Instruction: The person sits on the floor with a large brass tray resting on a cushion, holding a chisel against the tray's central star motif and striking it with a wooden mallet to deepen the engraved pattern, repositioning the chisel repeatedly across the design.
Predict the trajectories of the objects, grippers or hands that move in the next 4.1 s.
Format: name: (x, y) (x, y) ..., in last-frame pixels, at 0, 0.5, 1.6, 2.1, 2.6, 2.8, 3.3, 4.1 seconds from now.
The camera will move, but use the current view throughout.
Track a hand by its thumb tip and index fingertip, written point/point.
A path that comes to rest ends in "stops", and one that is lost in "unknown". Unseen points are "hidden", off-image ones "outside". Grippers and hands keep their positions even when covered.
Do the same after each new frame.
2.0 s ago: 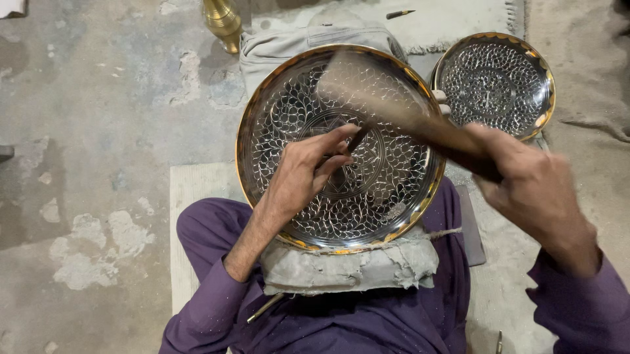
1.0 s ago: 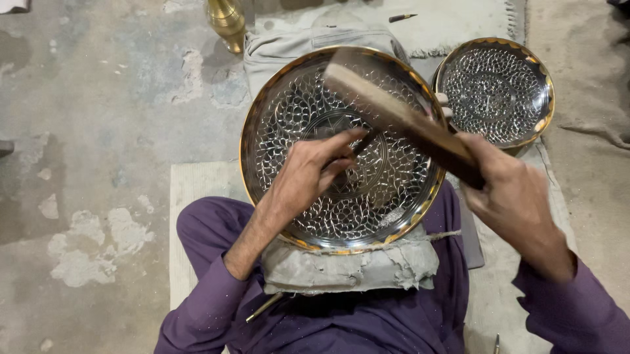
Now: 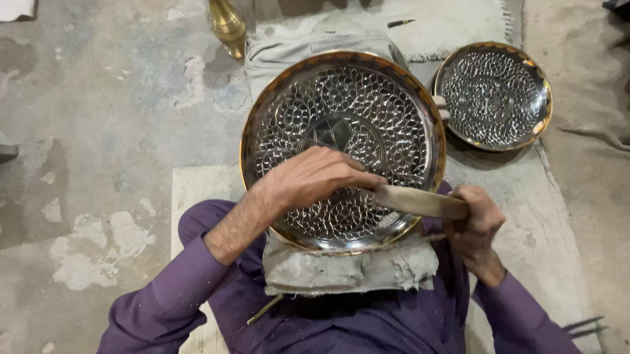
wooden mallet stick: (423, 203) (490, 153) (477, 212) (446, 144) (425, 90) (407, 80) (415, 101) (397, 102)
dark metal chisel: (369, 187) (377, 162) (385, 181) (371, 155) (337, 139) (333, 140) (348, 134) (350, 138)
left hand: (353, 177)/(385, 179) (357, 177)/(384, 150) (352, 169)/(394, 165) (350, 168)/(370, 142) (334, 160)/(330, 128) (335, 161)/(328, 129) (343, 157)/(343, 121) (343, 159)/(346, 124)
right hand: (443, 199)/(451, 194) (455, 192)/(468, 183) (447, 203)/(457, 198) (458, 187)/(461, 160) (449, 140)/(448, 105) (445, 133)/(450, 90) (453, 140)/(464, 95) (439, 133)/(442, 104)

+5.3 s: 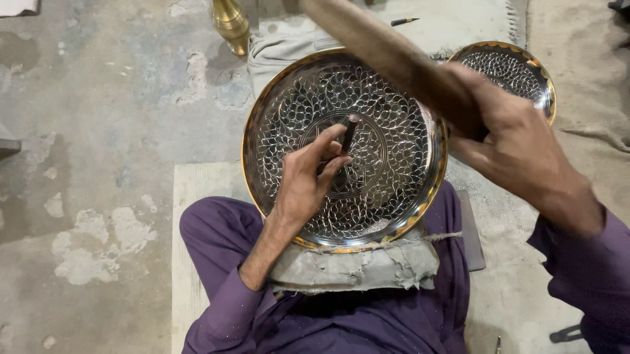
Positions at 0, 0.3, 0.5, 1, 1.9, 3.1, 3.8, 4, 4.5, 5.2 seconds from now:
wooden mallet stick: (404, 67) (394, 90) (400, 67) (393, 75) (397, 91) (446, 172) (477, 203) (465, 171) (450, 120) (420, 115)
dark metal chisel: (348, 138) (346, 140) (342, 141) (334, 140) (345, 140) (382, 161) (384, 177) (381, 168) (354, 138) (349, 137)
left hand: (347, 159)/(343, 125) (346, 158)/(344, 130) (342, 158)/(338, 129) (341, 160)/(333, 132) (349, 162)/(343, 130) (359, 175)/(387, 154) (357, 168)/(394, 165) (355, 169)/(391, 154) (348, 156)/(352, 123) (345, 156)/(345, 123)
right hand: (448, 131)/(443, 65) (441, 136)/(415, 83) (441, 123)/(440, 64) (445, 124)/(436, 69) (447, 123)/(449, 82) (461, 200)/(471, 180) (462, 196)/(478, 184) (465, 191)/(476, 176) (472, 170)/(486, 124) (466, 147)/(446, 105)

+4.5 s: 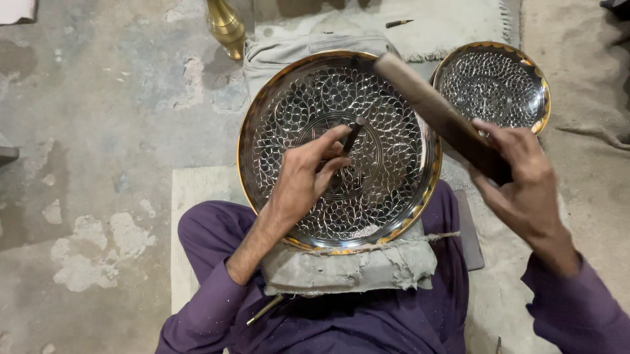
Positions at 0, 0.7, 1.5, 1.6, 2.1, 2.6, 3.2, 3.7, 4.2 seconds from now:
wooden mallet stick: (445, 120) (415, 116) (459, 119) (460, 127) (467, 154) (429, 125) (401, 90) (419, 116) (423, 122)
dark metal chisel: (350, 140) (345, 139) (360, 154) (361, 153) (364, 160) (356, 153) (333, 144) (342, 149) (352, 144)
left hand: (344, 158)/(348, 125) (342, 158)/(341, 125) (345, 171)/(366, 140) (345, 171)/(366, 139) (345, 174)/(370, 145) (339, 174)/(357, 139) (336, 167)/(327, 134) (337, 171)/(335, 138) (345, 163)/(352, 130)
right hand: (469, 169)/(481, 123) (462, 147)/(441, 106) (450, 204)/(474, 168) (452, 198)/(479, 162) (459, 184)/(481, 153) (457, 177)/(467, 130) (453, 154)/(440, 107) (452, 169)/(441, 123) (467, 179)/(468, 132)

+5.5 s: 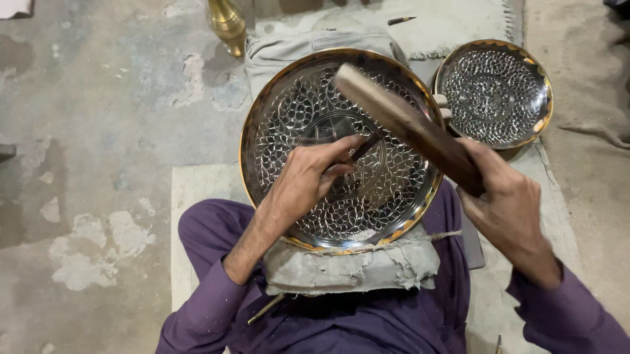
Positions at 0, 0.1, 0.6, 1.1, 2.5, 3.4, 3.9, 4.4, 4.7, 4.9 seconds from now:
wooden mallet stick: (413, 128) (469, 112) (475, 110) (417, 150) (468, 153) (381, 86) (372, 65) (399, 76) (397, 120) (397, 96)
dark metal chisel: (363, 148) (364, 151) (364, 154) (373, 161) (349, 142) (327, 149) (336, 146) (351, 146) (343, 150) (338, 147)
left hand: (349, 168)/(361, 134) (349, 170)/(363, 136) (352, 172)/(366, 138) (351, 176)/(374, 149) (346, 163)/(350, 133) (339, 164)/(322, 132) (345, 165)/(334, 133) (346, 168)/(346, 134) (344, 164)/(342, 137) (344, 169)/(337, 141)
right hand: (457, 183)/(461, 140) (452, 180)/(464, 144) (462, 184)/(482, 158) (456, 198)/(461, 167) (456, 197)/(470, 185) (445, 137)/(430, 81) (438, 129)/(426, 73) (448, 137)/(443, 97) stops

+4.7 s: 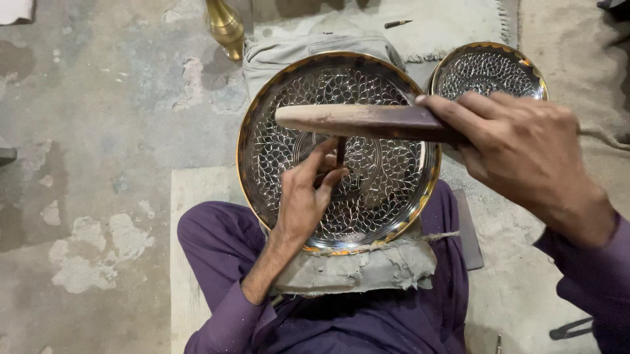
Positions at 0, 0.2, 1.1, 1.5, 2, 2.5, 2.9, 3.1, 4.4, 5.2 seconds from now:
wooden mallet stick: (394, 122) (393, 98) (488, 220) (436, 192) (442, 180) (453, 123) (471, 93) (424, 129) (384, 105) (389, 119)
dark metal chisel: (341, 152) (336, 149) (387, 190) (385, 182) (369, 169) (350, 141) (352, 146) (351, 147) (338, 148) (322, 158)
left hand: (342, 165)/(339, 139) (342, 171)/(334, 143) (358, 181)/(393, 179) (354, 177)/(388, 172) (345, 169)/(378, 158) (343, 164)/(349, 128) (342, 165)/(351, 130) (345, 162)/(354, 132) (339, 166)/(336, 137) (331, 165)/(324, 143)
right hand: (442, 140)/(435, 98) (442, 142)/(437, 102) (452, 208)/(468, 200) (450, 208)/(463, 195) (454, 204)/(467, 186) (465, 184)/(484, 138) (482, 163)/(483, 119) (480, 154)/(473, 115) (436, 124)/(424, 82) (436, 132)/(420, 95)

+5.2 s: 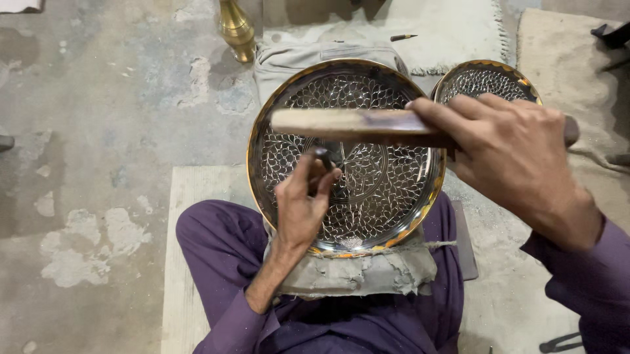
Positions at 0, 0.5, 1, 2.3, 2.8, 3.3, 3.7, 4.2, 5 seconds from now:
wooden mallet stick: (394, 127) (432, 109) (456, 97) (358, 103) (371, 92) (392, 93) (433, 109) (443, 113) (490, 136)
dark metal chisel: (326, 162) (348, 152) (353, 159) (320, 163) (329, 161) (334, 159) (344, 155) (351, 161) (371, 172)
left hand: (334, 170)/(328, 147) (339, 174)/(345, 138) (340, 178)/(354, 142) (335, 177)/(316, 148) (337, 180)/(327, 150) (338, 180)/(331, 151) (346, 178)/(341, 144) (346, 180)/(348, 143) (351, 187)/(379, 156)
right hand: (439, 142)/(426, 106) (458, 168)/(468, 114) (472, 171)/(474, 118) (425, 126)/(393, 95) (440, 135)/(415, 92) (440, 146)/(416, 116) (472, 161)/(479, 113) (466, 168)/(472, 130) (456, 196)/(463, 169)

